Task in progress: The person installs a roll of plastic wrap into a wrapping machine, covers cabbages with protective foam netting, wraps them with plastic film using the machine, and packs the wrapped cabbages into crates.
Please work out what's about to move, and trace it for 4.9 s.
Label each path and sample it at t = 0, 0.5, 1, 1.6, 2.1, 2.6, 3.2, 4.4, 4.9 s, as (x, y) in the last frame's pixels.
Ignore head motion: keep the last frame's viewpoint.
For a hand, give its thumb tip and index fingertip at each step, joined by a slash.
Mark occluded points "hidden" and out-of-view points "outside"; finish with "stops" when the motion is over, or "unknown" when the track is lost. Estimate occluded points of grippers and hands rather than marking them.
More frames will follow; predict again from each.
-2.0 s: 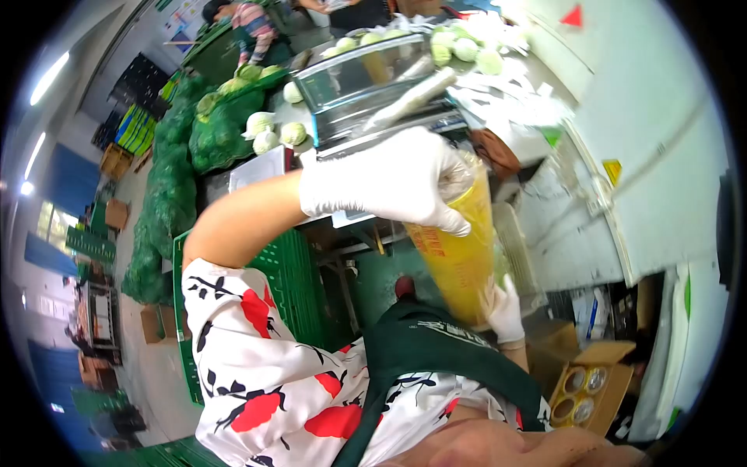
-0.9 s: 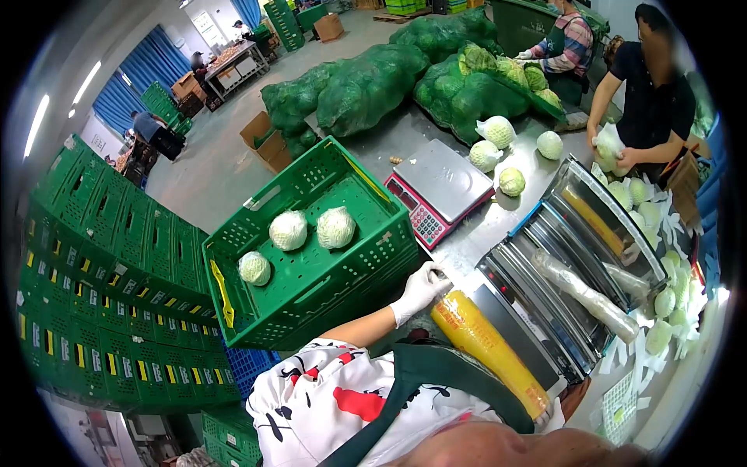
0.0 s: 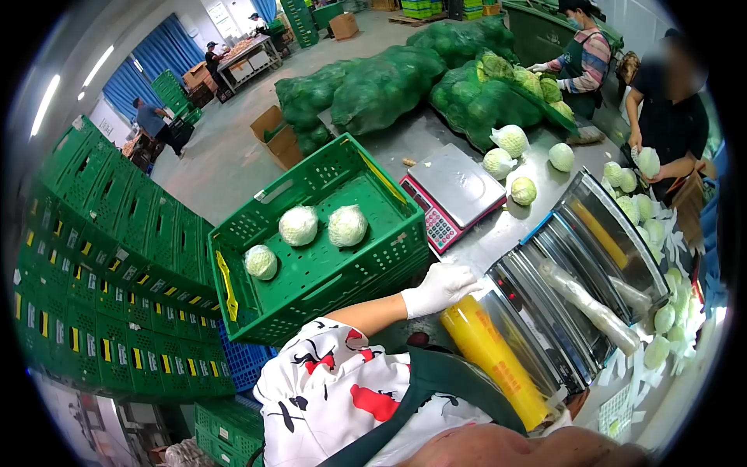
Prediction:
yellow plastic wrap roll: (495, 360) (474, 362) (527, 342) (486, 357) (489, 361) (510, 352) (495, 363) (490, 360) (494, 367)
clear plastic sleeve: (495, 356) (498, 333) (606, 395) outside hidden hidden hidden hidden hidden
left hand: (479, 289)/(471, 287) (497, 274)/(496, 279) (532, 306)/(548, 294) (435, 294)/(433, 298) (441, 308)/(444, 311) (450, 315)/(458, 305) (458, 305)/(460, 309) (448, 304)/(452, 308) (440, 326)/(451, 309)
right hand: (567, 412)/(565, 411) (534, 388)/(574, 354) (601, 410)/(632, 398) outside (553, 410)/(553, 407) (556, 398)/(560, 395) (545, 403)/(537, 399) (535, 407)/(536, 400) (530, 416)/(537, 403)

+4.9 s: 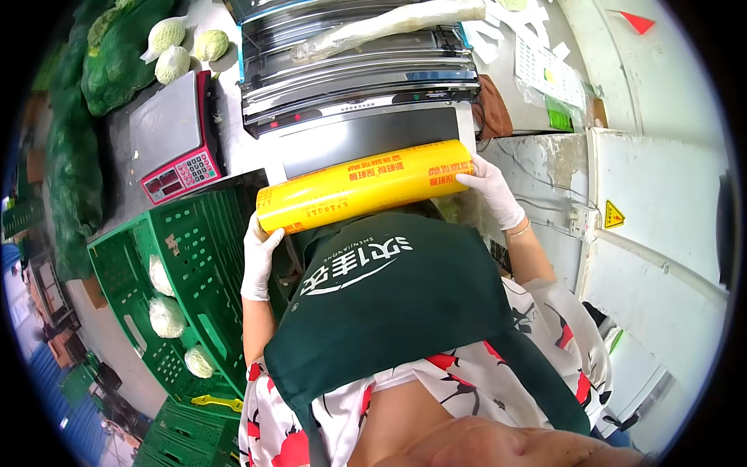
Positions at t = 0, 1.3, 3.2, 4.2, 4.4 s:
left hand: (284, 229)/(271, 205) (283, 231)/(272, 207) (284, 230)/(271, 206) (279, 201)/(274, 190) (293, 213)/(287, 194)
right hand: (461, 172)/(452, 152) (472, 165)/(466, 149) (466, 160)/(467, 152) (446, 182)/(421, 183) (423, 189)/(412, 175)

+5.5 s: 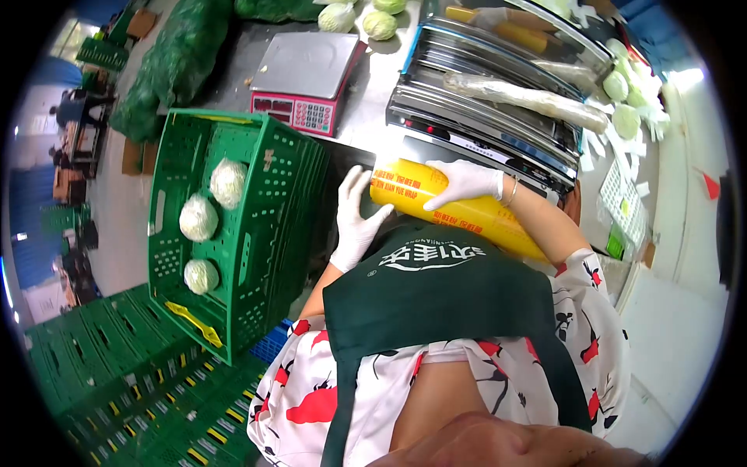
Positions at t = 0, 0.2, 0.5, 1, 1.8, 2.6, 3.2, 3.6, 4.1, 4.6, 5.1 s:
yellow plastic wrap roll: (462, 210) (458, 200) (466, 189) (468, 186) (470, 185) (479, 185) (482, 205) (485, 192) stops
left hand: (390, 208)/(369, 174) (390, 208)/(383, 185) (389, 199)/(385, 192) (390, 209)/(389, 206) (420, 207)/(423, 202) (443, 212)/(445, 207) (471, 202)/(473, 198) (475, 200)/(483, 183) (476, 208)/(478, 204) (477, 214)/(480, 201) (475, 225)/(473, 220)
right hand: (433, 211)/(429, 172) (429, 205)/(429, 169) (436, 202)/(439, 158) (433, 197)/(431, 189) (436, 206)/(432, 185) (478, 195)/(478, 179) (496, 222)/(498, 186) (501, 204)/(505, 176) (500, 215)/(502, 193) (496, 211)/(503, 205) (492, 222)/(496, 213)

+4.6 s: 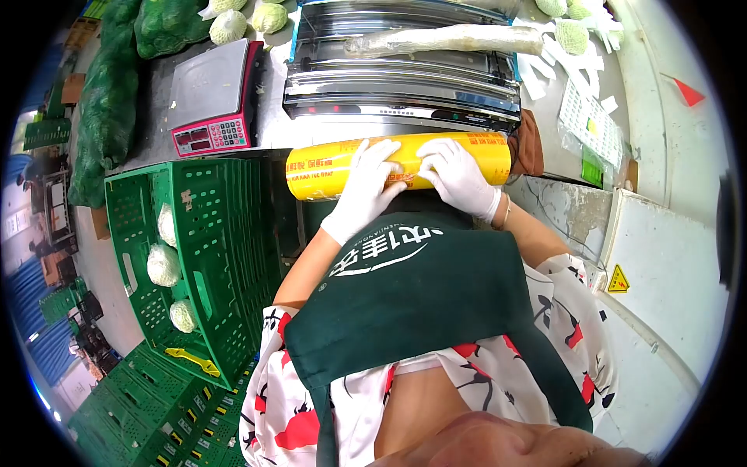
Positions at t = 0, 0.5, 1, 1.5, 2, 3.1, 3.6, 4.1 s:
left hand: (402, 186)/(399, 173) (401, 200)/(396, 196) (402, 194)/(396, 193) (423, 192)/(425, 180) (424, 195)/(430, 191) (426, 184)/(428, 178) (425, 179)/(426, 173) (423, 175)/(425, 170)
right hand: (422, 178)/(427, 170) (420, 191)/(420, 181) (448, 188)/(444, 173) (455, 186)/(455, 177) (465, 200)/(466, 195) (498, 175)/(497, 172) (506, 175)/(505, 166) (517, 180)/(518, 173)

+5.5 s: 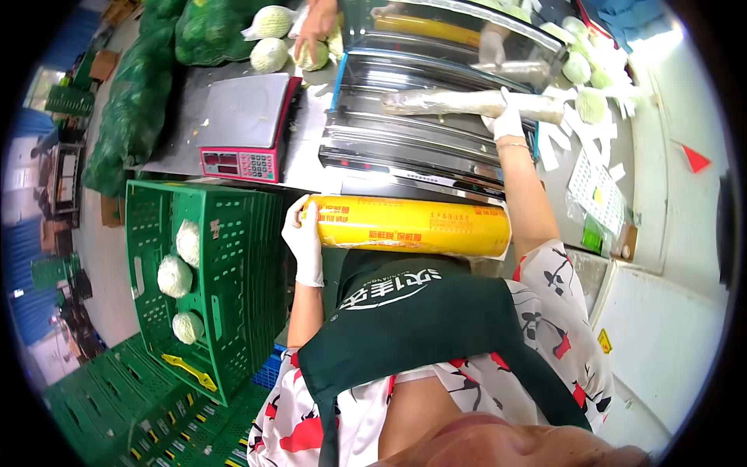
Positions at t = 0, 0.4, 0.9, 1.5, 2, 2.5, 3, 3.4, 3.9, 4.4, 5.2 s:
yellow plastic wrap roll: (409, 225) (391, 226) (394, 227) (377, 227) (375, 226) (376, 222) (375, 220) (373, 214) (370, 219) (372, 211) (370, 236)
film-wrapped spindle rod: (473, 103) (574, 155) (565, 256) (519, 244) (504, 251) (489, 255) (487, 241) hidden hidden hidden hidden
left hand: (313, 206)/(308, 198) (296, 206)/(282, 198) (297, 205)/(307, 203) (292, 206)/(295, 199) (291, 203)/(299, 197) (293, 200)/(302, 195) (292, 202)/(288, 196) (288, 202)/(289, 195) (288, 239)/(287, 231) (287, 224)/(282, 218) (259, 214)/(268, 214)
right hand: (502, 86)/(494, 90) (641, 177)/(628, 153) (615, 275)/(615, 258) (566, 248)/(556, 242) (507, 230)/(501, 222) (500, 239)/(495, 218) (483, 215)/(508, 197) (479, 213)/(502, 197) (481, 214)/(501, 197) (478, 217)/(489, 209) (504, 253)/(506, 260)

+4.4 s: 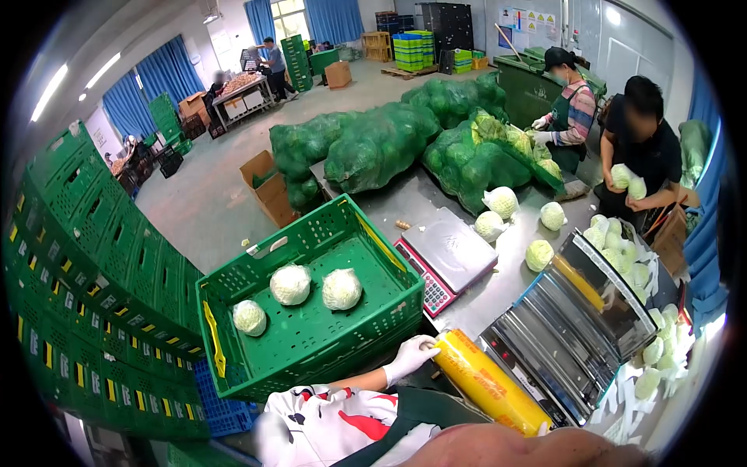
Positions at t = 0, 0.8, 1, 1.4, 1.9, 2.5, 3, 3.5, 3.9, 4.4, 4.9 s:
yellow plastic wrap roll: (490, 384) (504, 395) (544, 377) (579, 343) (578, 336) (569, 341) (577, 336) stops
left hand: (438, 349)/(435, 343) (457, 332)/(458, 336) (496, 313)/(497, 318) (539, 289)/(539, 293) (540, 292)/(541, 292) (557, 307)/(560, 300) (557, 311)/(561, 303) (552, 320)/(552, 318) (543, 301)/(545, 302) (547, 298)/(547, 296) (536, 301)/(542, 301)
right hand: (541, 427)/(549, 426) (557, 446)/(553, 453) (589, 429)/(585, 437) (616, 373)/(611, 384) (612, 362)/(608, 374) (583, 343)/(587, 347) (590, 354)/(590, 353) (587, 376)/(588, 374) (579, 372)/(581, 370) (584, 356)/(585, 355) (575, 372)/(578, 368)

